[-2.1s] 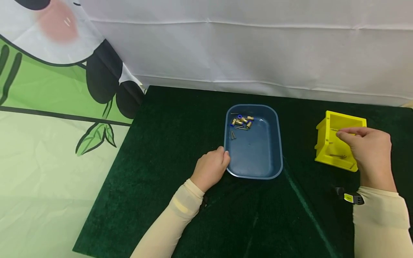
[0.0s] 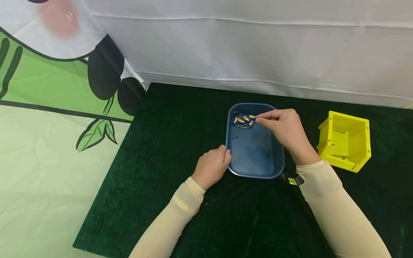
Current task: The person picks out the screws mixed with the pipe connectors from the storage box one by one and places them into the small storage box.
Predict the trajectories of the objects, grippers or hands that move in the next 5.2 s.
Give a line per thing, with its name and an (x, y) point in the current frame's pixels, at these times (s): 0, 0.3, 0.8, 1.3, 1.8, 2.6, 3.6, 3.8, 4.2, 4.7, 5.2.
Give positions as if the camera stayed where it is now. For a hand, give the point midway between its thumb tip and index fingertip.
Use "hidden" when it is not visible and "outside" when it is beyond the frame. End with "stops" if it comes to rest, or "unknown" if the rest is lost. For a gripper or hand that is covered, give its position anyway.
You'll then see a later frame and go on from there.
small metal screw: (245, 128) (245, 128) (245, 128) (245, 128) (245, 128) (245, 127) (258, 117) (279, 117) (317, 120) (341, 130) (342, 135)
right hand: (251, 119) (251, 120) (250, 119) (249, 119) (244, 119) (241, 127) (257, 119) (277, 120) (312, 123) (341, 127) (335, 126)

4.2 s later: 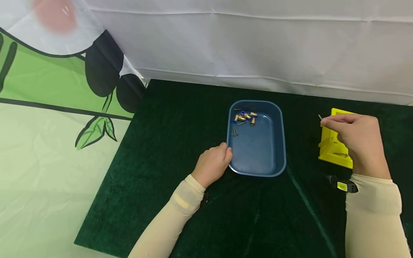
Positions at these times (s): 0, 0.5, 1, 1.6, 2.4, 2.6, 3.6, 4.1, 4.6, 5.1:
small metal screw: (320, 118) (344, 127) (345, 133) stops
small metal screw: (241, 123) (241, 123) (241, 123) (241, 123) (241, 123) (241, 123) (241, 123) (242, 126) (244, 122) (253, 117)
right hand: (314, 121) (344, 125) (338, 124) (270, 117) (241, 113) (241, 116) (236, 124) (237, 125) (238, 123) (250, 118)

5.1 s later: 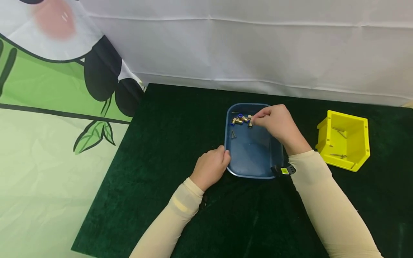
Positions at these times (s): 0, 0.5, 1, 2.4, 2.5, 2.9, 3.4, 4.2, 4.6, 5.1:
small metal screw: (250, 120) (275, 119) (312, 124) hidden hidden hidden hidden hidden hidden hidden
right hand: (247, 121) (272, 121) (308, 127) (271, 127) (262, 127) (243, 122) (242, 118) (240, 120) (237, 122) (232, 125)

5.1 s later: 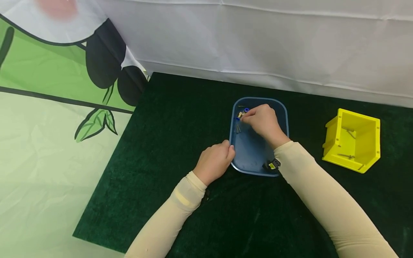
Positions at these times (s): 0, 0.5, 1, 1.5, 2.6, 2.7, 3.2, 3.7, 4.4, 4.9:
small metal screw: (239, 129) (239, 129) (239, 128) (240, 130) (266, 110) (272, 111) (313, 122) (344, 132) (356, 140) hidden
right hand: (237, 119) (233, 127) (235, 128) (235, 129) (262, 112) (268, 113) (307, 124) (340, 131) (352, 140) unknown

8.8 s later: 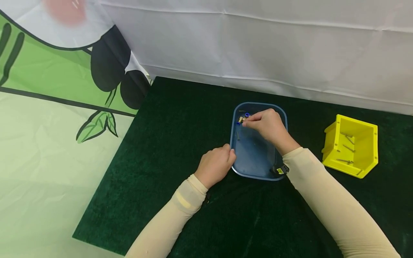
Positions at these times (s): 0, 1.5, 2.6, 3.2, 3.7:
small metal screw: (238, 135) (239, 135) (259, 118) (324, 132) hidden
right hand: (239, 124) (235, 135) (256, 119) (320, 135) unknown

